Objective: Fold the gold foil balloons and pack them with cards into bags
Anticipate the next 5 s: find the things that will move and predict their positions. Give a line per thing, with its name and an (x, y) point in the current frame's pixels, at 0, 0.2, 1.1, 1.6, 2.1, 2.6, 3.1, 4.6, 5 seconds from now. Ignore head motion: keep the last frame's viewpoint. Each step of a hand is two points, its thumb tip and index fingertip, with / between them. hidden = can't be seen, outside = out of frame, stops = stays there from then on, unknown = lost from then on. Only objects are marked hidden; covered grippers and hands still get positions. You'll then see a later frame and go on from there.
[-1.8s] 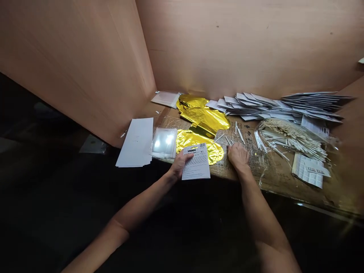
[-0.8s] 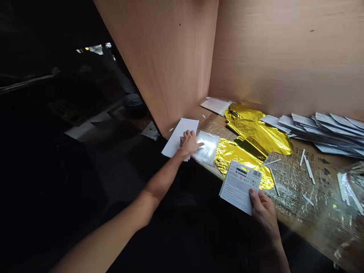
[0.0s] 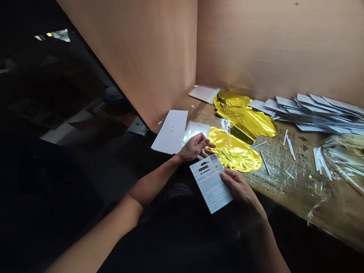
white printed card: (212, 184) (223, 175) (223, 178) (225, 177) (229, 177) (233, 177) (245, 175) (261, 160) (260, 160)
clear plastic bag: (213, 136) (214, 139) (226, 147) (222, 142) (225, 142) (230, 154) (246, 173) (261, 163) (260, 163)
left hand: (211, 139)/(205, 143) (214, 144)/(209, 145) (220, 156)/(217, 155) (220, 155)/(217, 150) (225, 153)/(220, 148) (235, 166)/(233, 164) (239, 182)/(237, 164) (252, 171)/(250, 169) (251, 168)/(249, 170)
right hand: (220, 173)/(213, 175) (231, 170)/(227, 175) (234, 177)/(233, 185) (226, 184)/(224, 182) (233, 182)/(230, 180) (233, 178)/(234, 175) (240, 184)/(238, 185) (263, 187)/(256, 190) (251, 182)/(244, 180)

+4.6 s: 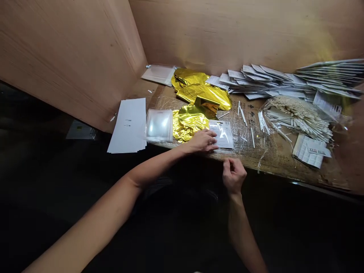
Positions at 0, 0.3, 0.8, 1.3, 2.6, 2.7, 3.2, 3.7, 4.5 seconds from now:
white printed card: (222, 134) (221, 135) (220, 141) (222, 148) hidden hidden hidden hidden hidden
clear plastic bag: (222, 136) (220, 137) (220, 141) (222, 148) hidden hidden hidden hidden hidden
gold foil balloon: (206, 96) (206, 96) (206, 96) (206, 96) (204, 99) (211, 107) (241, 104) (209, 144) (207, 141)
left hand: (216, 146)/(215, 145) (215, 144)/(214, 146) (210, 150)/(213, 151) (214, 153)/(215, 152) (195, 92)/(193, 93) (199, 90)/(195, 86) (227, 94)/(227, 97) (198, 160)/(202, 160) (200, 150)/(201, 152)
right hand: (225, 158)/(221, 162) (216, 156)/(211, 156) (240, 173)/(237, 167) (227, 155)/(234, 157) (220, 100)/(224, 108) (225, 97)/(226, 104) (259, 102)/(258, 97) (215, 161)/(208, 160) (214, 153)/(216, 156)

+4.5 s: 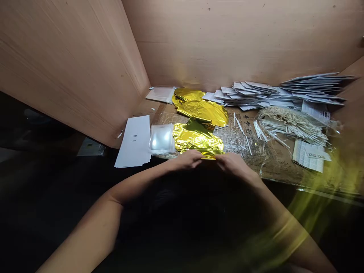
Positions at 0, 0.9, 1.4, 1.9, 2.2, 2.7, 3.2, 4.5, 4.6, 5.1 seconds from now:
gold foil balloon: (208, 150) (209, 185) (207, 176) (200, 176) (196, 176) (171, 162) hidden hidden hidden hidden
white printed card: hidden (134, 139) (134, 139) (134, 139) (138, 141) (151, 134) (204, 182) (201, 162) stops
left hand: (202, 159)/(203, 162) (202, 170)/(203, 170) (203, 174)/(205, 172) (160, 143)/(156, 136) (133, 141)/(117, 132) (147, 148)/(146, 147) (195, 163)/(190, 164) (200, 149)/(199, 147) (200, 151)/(198, 149) (153, 141)/(144, 137)
right hand: (216, 162)/(218, 164) (212, 166)/(214, 169) (211, 174)/(209, 173) unknown

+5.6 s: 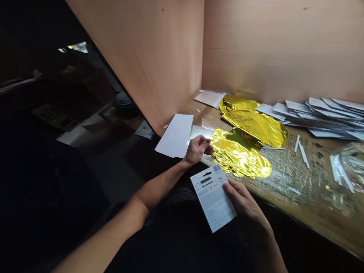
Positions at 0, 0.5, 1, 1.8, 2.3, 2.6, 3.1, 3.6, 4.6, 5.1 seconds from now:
white printed card: (214, 197) (234, 187) (244, 180) (278, 199) (281, 191) (289, 178) (286, 175) (280, 187) hidden hidden
clear plastic bag: (213, 133) (231, 152) (239, 157) (273, 200) (275, 193) (283, 180) (283, 177) (276, 187) hidden hidden
left hand: (211, 138)/(207, 143) (232, 167)/(230, 160) (244, 160)/(240, 159) (263, 214)/(274, 207) (269, 209)/(274, 205) (278, 191)/(273, 186) (271, 187)/(272, 187) (261, 196)/(262, 196) (233, 127)/(237, 126) (244, 119)/(243, 121)
right hand: (223, 183)/(213, 182) (244, 185)/(242, 194) (254, 194)/(249, 192) (274, 211)/(267, 215) (272, 209)/(263, 215) (277, 198)/(270, 197) (276, 195)/(270, 194) (277, 208)/(276, 210) (257, 134)/(262, 144) unknown

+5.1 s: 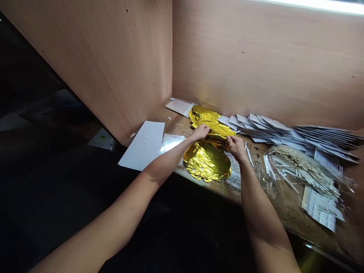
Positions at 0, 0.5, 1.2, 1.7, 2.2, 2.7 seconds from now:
gold foil balloon: (218, 133) (236, 136) (216, 176) (220, 187) (216, 179) (212, 199)
left hand: (210, 129)/(209, 131) (227, 123)/(230, 123) (204, 180)/(204, 182) (207, 192)/(213, 192) (207, 178)/(204, 183) (212, 195)/(213, 193)

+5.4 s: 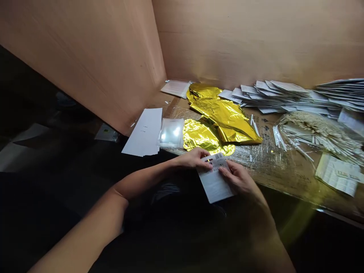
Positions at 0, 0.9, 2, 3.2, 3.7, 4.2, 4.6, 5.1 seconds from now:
white printed card: (216, 178) (201, 153) (200, 165) (206, 170) (209, 170) (194, 170) (200, 172) (203, 177)
clear plastic bag: (172, 133) (172, 133) (172, 133) (156, 115) (131, 108) (169, 130) (188, 137) (202, 142)
left hand: (213, 167)/(212, 162) (201, 144)/(200, 139) (189, 141)/(186, 139) (159, 121)/(153, 120) (135, 107)/(138, 114) (185, 134)/(186, 142) (197, 158)/(194, 145) (196, 157)/(197, 162)
right hand: (220, 166)/(216, 165) (261, 122)/(266, 125) (207, 162)/(204, 159) (212, 166)/(211, 158) (214, 167)/(213, 162) (198, 160)/(194, 159) (206, 167)/(205, 167) (210, 169)/(212, 159)

